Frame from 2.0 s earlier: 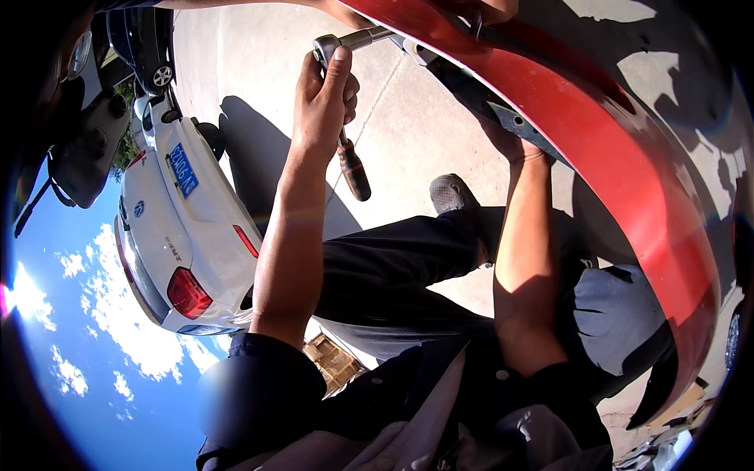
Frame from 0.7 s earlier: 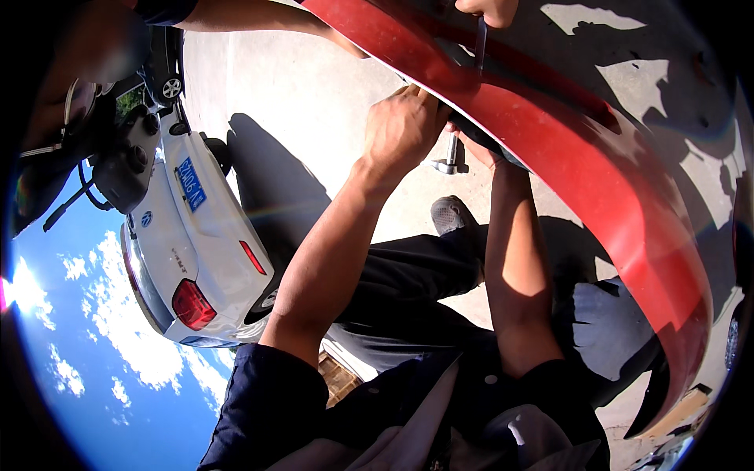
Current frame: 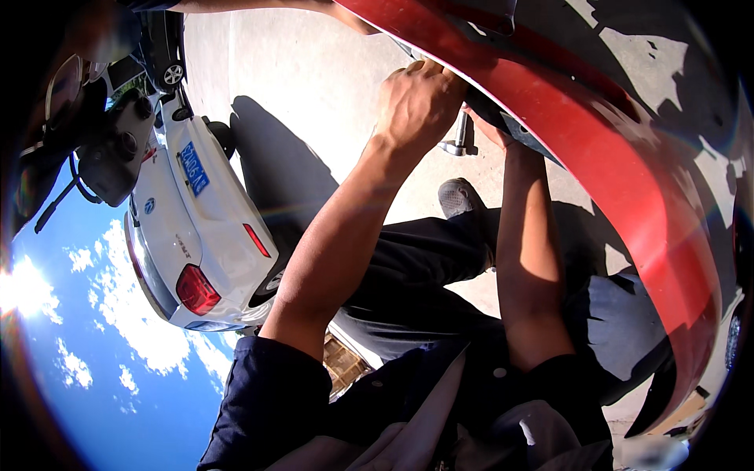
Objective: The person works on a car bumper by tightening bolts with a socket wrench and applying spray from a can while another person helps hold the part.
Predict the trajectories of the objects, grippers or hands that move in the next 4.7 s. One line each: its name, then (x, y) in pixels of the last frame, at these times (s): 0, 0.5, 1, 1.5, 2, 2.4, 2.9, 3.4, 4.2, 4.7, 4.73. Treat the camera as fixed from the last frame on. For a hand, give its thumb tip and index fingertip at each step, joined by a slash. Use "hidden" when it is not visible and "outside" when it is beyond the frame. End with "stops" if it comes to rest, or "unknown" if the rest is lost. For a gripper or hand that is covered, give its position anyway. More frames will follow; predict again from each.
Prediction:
ratchet socket wrench: (448, 147) (448, 147) (439, 153) (395, 169) (405, 119) (413, 97) (413, 110) (450, 191) (424, 174) (471, 185) (466, 186)
left hand: (459, 82)/(456, 73) (427, 149)/(423, 132) (452, 164)/(450, 150) (423, 183)/(399, 155) (422, 126)/(400, 89) (415, 99)/(385, 78) (407, 107)/(389, 88) (446, 130)/(437, 137) (441, 114)/(424, 106) (462, 134)/(468, 131) (463, 138)/(464, 131)
right hand: (460, 98)/(480, 68) (484, 98)/(477, 90) (542, 104)/(525, 93) (499, 103)/(494, 75) (530, 93)/(504, 71) (530, 92)/(499, 68) (527, 95)/(494, 69) (531, 103)/(496, 75) (534, 105)/(496, 74) (525, 101)/(496, 75) (524, 100)/(496, 75)

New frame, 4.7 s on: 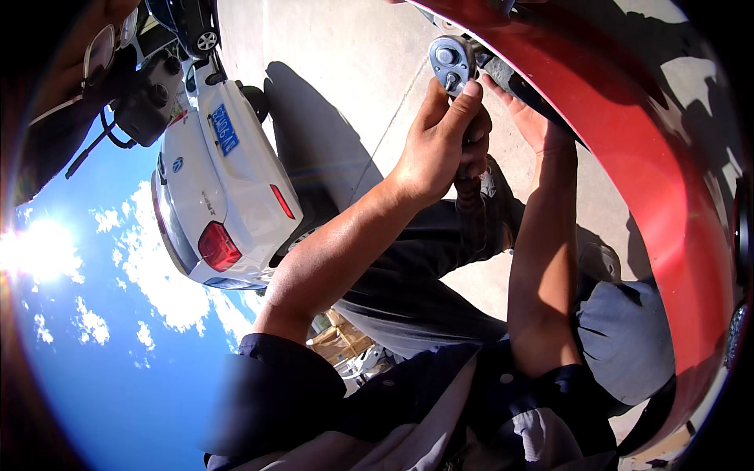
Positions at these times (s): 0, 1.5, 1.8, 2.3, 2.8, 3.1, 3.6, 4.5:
ratchet socket wrench: (461, 120) (438, 111) (423, 40) (459, 129) (437, 112) (454, 92) (465, 140) (476, 141)
left hand: (477, 91)/(482, 88) (471, 99)/(466, 90) (426, 45)/(430, 24) (484, 103)/(474, 109) (465, 94)/(461, 94) (469, 101)/(462, 86) (491, 99)/(486, 121) (492, 106)/(492, 125)

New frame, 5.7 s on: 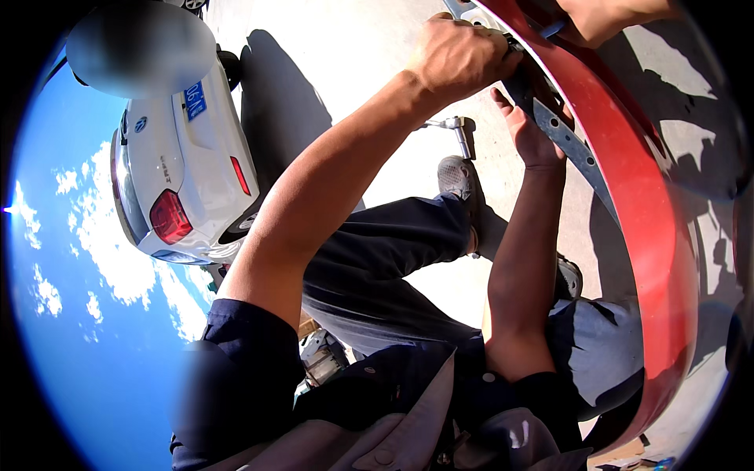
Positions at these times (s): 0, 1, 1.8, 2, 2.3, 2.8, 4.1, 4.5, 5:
dark metal bolt: hidden hidden hidden hidden hidden hidden hidden (466, 90) (431, 101)
small metal nut: hidden hidden hidden hidden hidden hidden hidden (472, 116) (441, 101)
left hand: (512, 57)/(491, 51) (516, 53)/(494, 49) (502, 64)/(507, 45) (493, 47)/(515, 28) (509, 60)/(489, 55) (506, 63)/(496, 44) (504, 68)/(485, 54) (457, 93)/(446, 86) (420, 103)/(416, 102)
right hand: (573, 92)/(539, 60) (561, 85)/(534, 57) (554, 86)/(530, 61) (567, 87)/(533, 55) (565, 89)/(532, 53) (570, 92)/(539, 57) (543, 72)/(535, 58) (481, 112)/(472, 107) (443, 106)/(437, 89)

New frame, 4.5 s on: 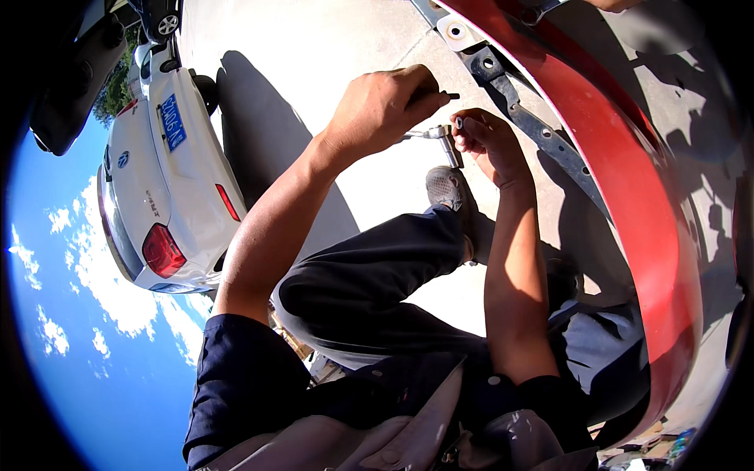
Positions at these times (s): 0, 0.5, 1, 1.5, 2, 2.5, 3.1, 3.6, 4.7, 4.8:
ratchet socket wrench: (424, 134) (424, 134) (424, 134) (424, 134) (424, 134) (424, 134) (424, 134) (392, 102) (339, 25) (336, 16)
dark metal bolt: (449, 97) (413, 112) (411, 110) (419, 112) (419, 135) hidden hidden hidden hidden hidden
small metal nut: (458, 122) (423, 111) (421, 109) (436, 110) (447, 136) hidden hidden hidden hidden hidden
left hand: (440, 101)/(428, 94) (402, 115)/(397, 114) (404, 115)/(398, 113) (414, 119)/(404, 108) (430, 144)/(416, 109) (619, 62)/outside (410, 143)/(410, 124) (412, 111)/(394, 88) (406, 14)/outside (410, 13)/outside
right hand: (467, 117)/(457, 112) (426, 116)/(418, 99) (424, 116)/(417, 102) (441, 88)/(439, 128) (443, 89)/(433, 137) (436, 94)/(429, 114) (468, 104)/(466, 119) (455, 85)/(464, 88) (536, 92)/(538, 83) (542, 94)/(541, 85)

